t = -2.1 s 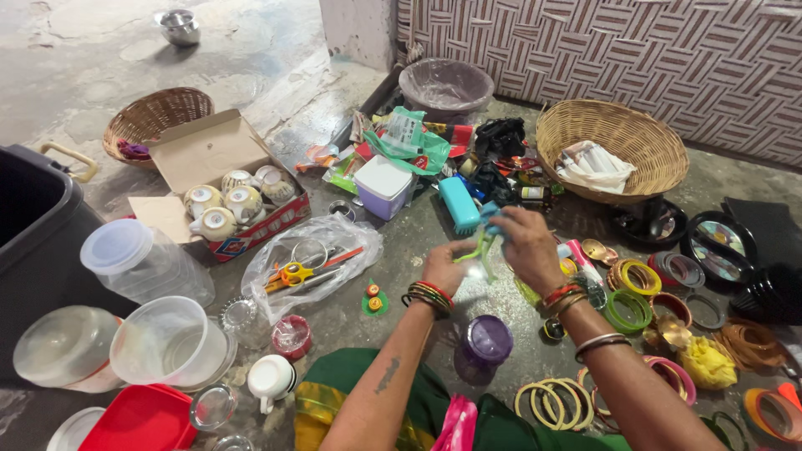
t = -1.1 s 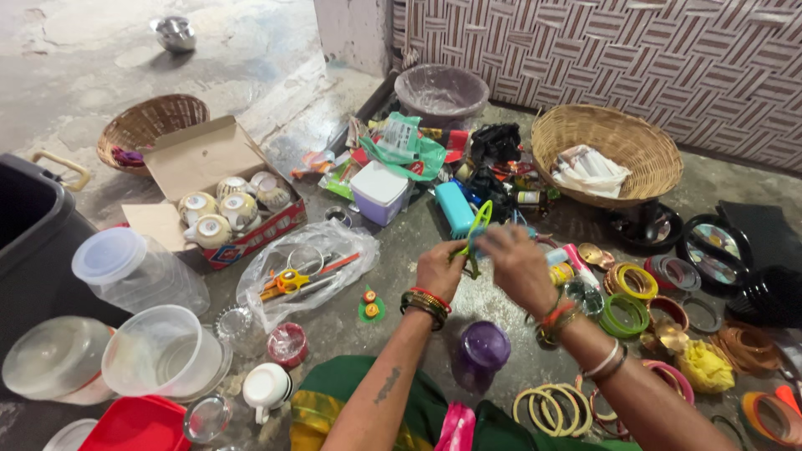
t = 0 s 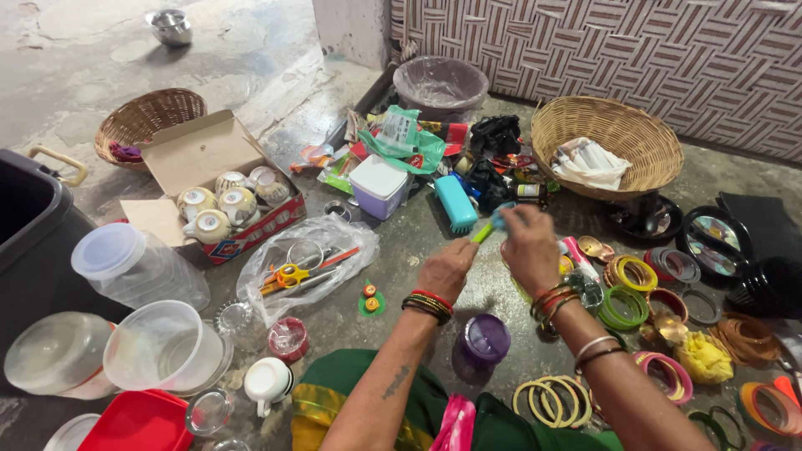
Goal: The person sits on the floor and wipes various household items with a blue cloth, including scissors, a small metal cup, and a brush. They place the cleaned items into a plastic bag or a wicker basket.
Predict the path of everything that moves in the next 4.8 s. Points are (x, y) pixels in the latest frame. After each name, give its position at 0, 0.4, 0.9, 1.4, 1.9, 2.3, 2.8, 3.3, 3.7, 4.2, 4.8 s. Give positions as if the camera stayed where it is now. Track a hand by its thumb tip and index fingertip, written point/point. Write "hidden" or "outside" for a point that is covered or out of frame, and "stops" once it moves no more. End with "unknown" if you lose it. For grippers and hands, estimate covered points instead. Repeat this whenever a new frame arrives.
blue cloth: (503, 217) (484, 232) (496, 238) (522, 264) (563, 250) (545, 271) (568, 273) (611, 267) (634, 256) (600, 272) (626, 256)
lime green scissor tongs: (482, 233) (474, 256) (488, 265) (507, 281) (533, 288) (520, 272) (544, 284) (585, 296) (583, 289) (581, 305) (606, 291)
left hand: (464, 258)/(474, 247) (468, 256)/(474, 248) (478, 273)/(481, 256) (493, 265)/(524, 299) (534, 269)/(537, 286) (532, 273)/(534, 280) (553, 283)/(560, 287) (590, 283)/(592, 291) (608, 314)/(605, 293) (591, 318)/(605, 296) (589, 317)/(614, 300)
right hand: (508, 244)/(498, 218) (488, 248)/(480, 227) (508, 264)/(498, 236) (538, 305)/(528, 279) (572, 293)/(572, 267) (575, 315)/(573, 279) (595, 307)/(592, 280) (647, 307)/(641, 280) (661, 303)/(653, 274) (638, 309)/(628, 286) (648, 307)/(641, 275)

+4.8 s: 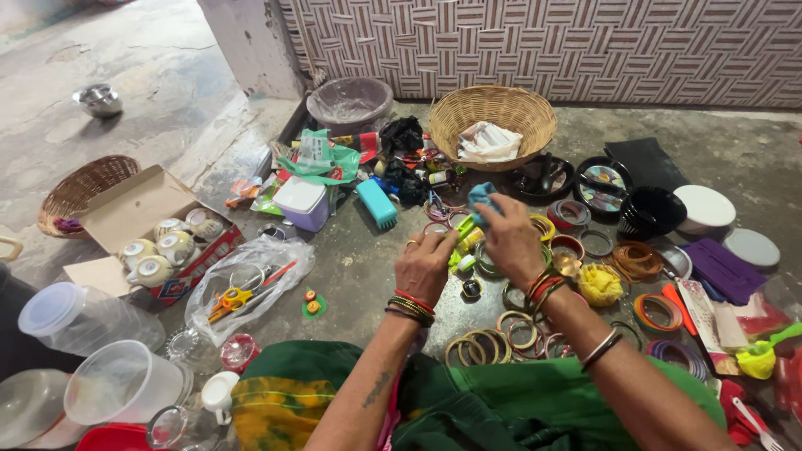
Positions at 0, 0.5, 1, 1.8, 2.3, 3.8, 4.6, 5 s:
blue cloth: (482, 202) (417, 213) (372, 247) (372, 247) (370, 249) (397, 260) (388, 260) (391, 234)
lime green scissor tongs: (464, 231) (399, 238) (282, 258) (269, 285) stops
green holder with orange knobs: (313, 304) (313, 304) (313, 304) (313, 304) (337, 297) (379, 252) (378, 250) (389, 257)
left hand: (445, 251)/(456, 233) (396, 250)/(389, 241) (273, 264)/(264, 257) (316, 289)/(311, 288) (338, 286)/(332, 280) (380, 242)/(385, 239) (366, 236)/(387, 238) (373, 236)/(400, 251)
right hand: (488, 233)/(477, 210) (416, 240)/(406, 224) (306, 252)/(297, 238) (310, 272)/(305, 267) (362, 268)/(353, 250) (397, 238)/(398, 230) (393, 246)/(391, 239) (393, 225)/(389, 223)

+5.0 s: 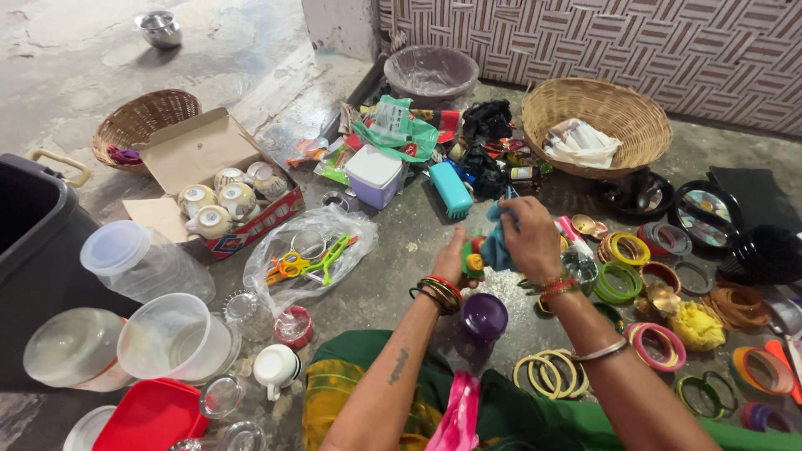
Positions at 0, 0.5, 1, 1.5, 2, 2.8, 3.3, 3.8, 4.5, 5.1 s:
blue cloth: (497, 238) (507, 244) (501, 249) (508, 259) (510, 253) (500, 234) (463, 244) (485, 262) (490, 255) (461, 240)
green holder with orange knobs: (472, 258) (466, 252) (472, 246) (467, 244) (467, 237) (474, 239) (453, 235) (446, 230) (457, 243) (451, 244)
left hand: (452, 229)/(476, 250) (452, 220)/(477, 241) (459, 226)/(473, 230) (457, 227)/(465, 231) (453, 222)/(460, 219) (461, 226)/(455, 222) (443, 223)/(440, 225) (431, 224)/(430, 220) (445, 221)/(459, 224) (438, 224)/(456, 227)
right hand: (492, 226)/(488, 222) (515, 218)/(515, 206) (501, 238)/(504, 218) (508, 232)/(504, 219) (514, 226)/(510, 214) (490, 228)/(487, 224) (464, 255)/(466, 246) (474, 249)/(475, 238) (486, 235)/(490, 224) (454, 232)/(458, 222)

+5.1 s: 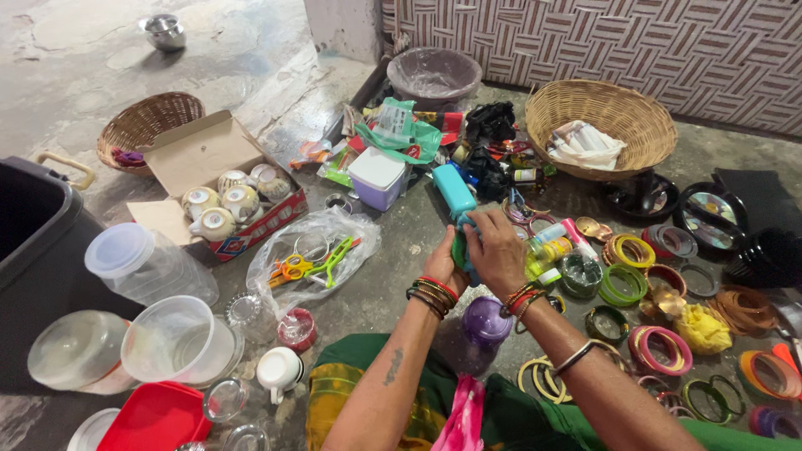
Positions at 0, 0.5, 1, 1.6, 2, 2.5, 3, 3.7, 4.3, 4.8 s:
blue cloth: (467, 244) (476, 227) (516, 277) (516, 277) (516, 277) (516, 277) (516, 277) (516, 277) (482, 268) (456, 243)
green holder with orange knobs: (457, 248) (455, 254) (418, 236) (342, 246) (334, 249) stops
left hand: (444, 228)/(462, 231) (439, 225)/(460, 225) (404, 216)/(408, 220) (315, 252)/(315, 249) (333, 274)/(333, 264) (326, 279)/(322, 272) (320, 286)/(320, 282) (392, 257)/(391, 237) (456, 253)/(459, 233) (359, 207)/(354, 200)
right hand: (460, 238)/(464, 228) (475, 235)/(472, 226) (416, 243)/(411, 227) (347, 242)/(346, 227) (344, 256)/(334, 245) (345, 269)/(339, 262) (353, 267)/(348, 261) (417, 250)/(398, 229) (496, 276)/(473, 250) (414, 233)/(422, 215)

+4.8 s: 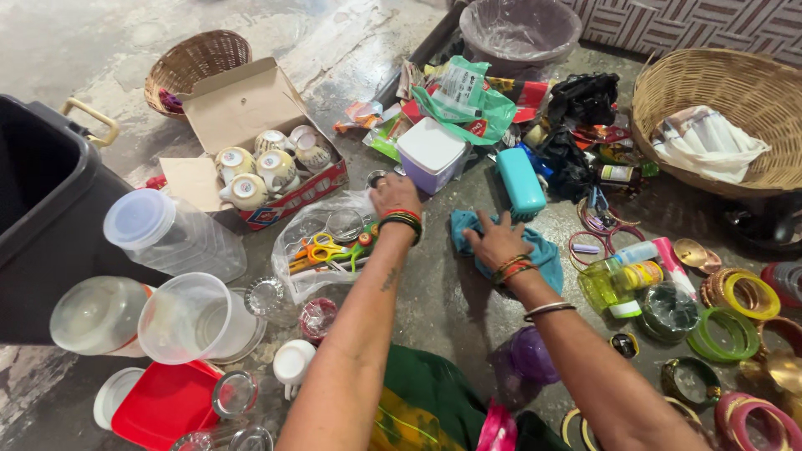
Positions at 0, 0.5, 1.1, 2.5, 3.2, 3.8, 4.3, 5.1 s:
blue cloth: (511, 247) (486, 261) (511, 261) (586, 268) (560, 317) (553, 304) (555, 253) (543, 274)
small steel cup: (378, 182) hidden hidden (522, 261) (517, 271) (528, 268) (523, 269) (514, 271)
left hand: (406, 192)/(401, 182) (412, 202)/(414, 183) (490, 222)/(479, 194) (504, 243)/(525, 246) (497, 239)/(526, 253) (511, 245)/(536, 268) (516, 252)/(526, 246) (497, 238)/(520, 262)
right hand: (466, 235)/(477, 213) (478, 235)/(470, 224) (514, 218)/(518, 207) (619, 260)/(619, 245) (574, 320)/(571, 296) (565, 299)/(560, 275) (562, 302)/(569, 273) (544, 283)/(558, 265)

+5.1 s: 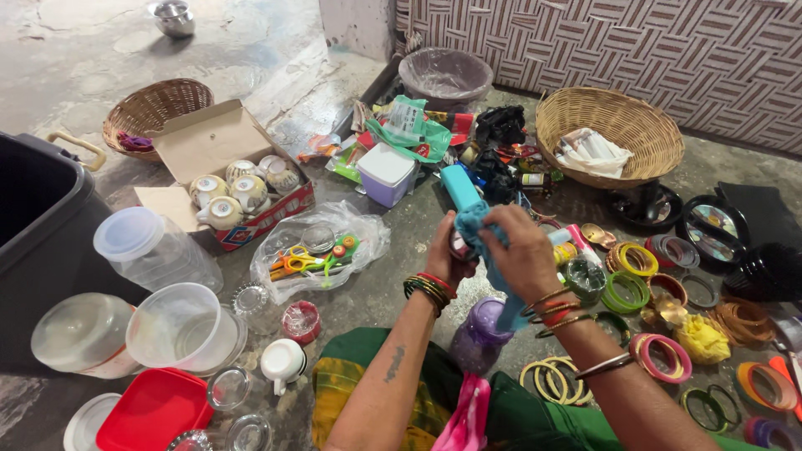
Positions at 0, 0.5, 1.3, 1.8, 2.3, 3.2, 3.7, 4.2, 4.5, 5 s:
blue cloth: (484, 244) (500, 332) (499, 247) (503, 191) (474, 250) (469, 298) (468, 290) (468, 273) (464, 284) (447, 302)
small steel cup: (461, 242) (482, 259) (471, 238) (460, 219) (468, 213) (461, 229) (455, 223) (462, 226) (463, 229) (439, 225)
left hand: (444, 213)/(464, 230) (479, 236)/(484, 239) (451, 214)/(470, 231) (441, 216)/(452, 217) (463, 218)/(469, 206) (434, 217)/(455, 221) (428, 212)/(454, 211) (442, 218)/(448, 211) (439, 220)/(457, 232) (426, 220)/(433, 219)
right hand: (481, 233)/(488, 217) (476, 303)/(481, 284) (504, 217)/(501, 203) (526, 205)/(531, 182) (500, 206)/(497, 203) (458, 236)/(467, 221) (488, 210)/(477, 199) (497, 199)/(471, 194) (493, 193)/(453, 202) (470, 211)/(448, 218)

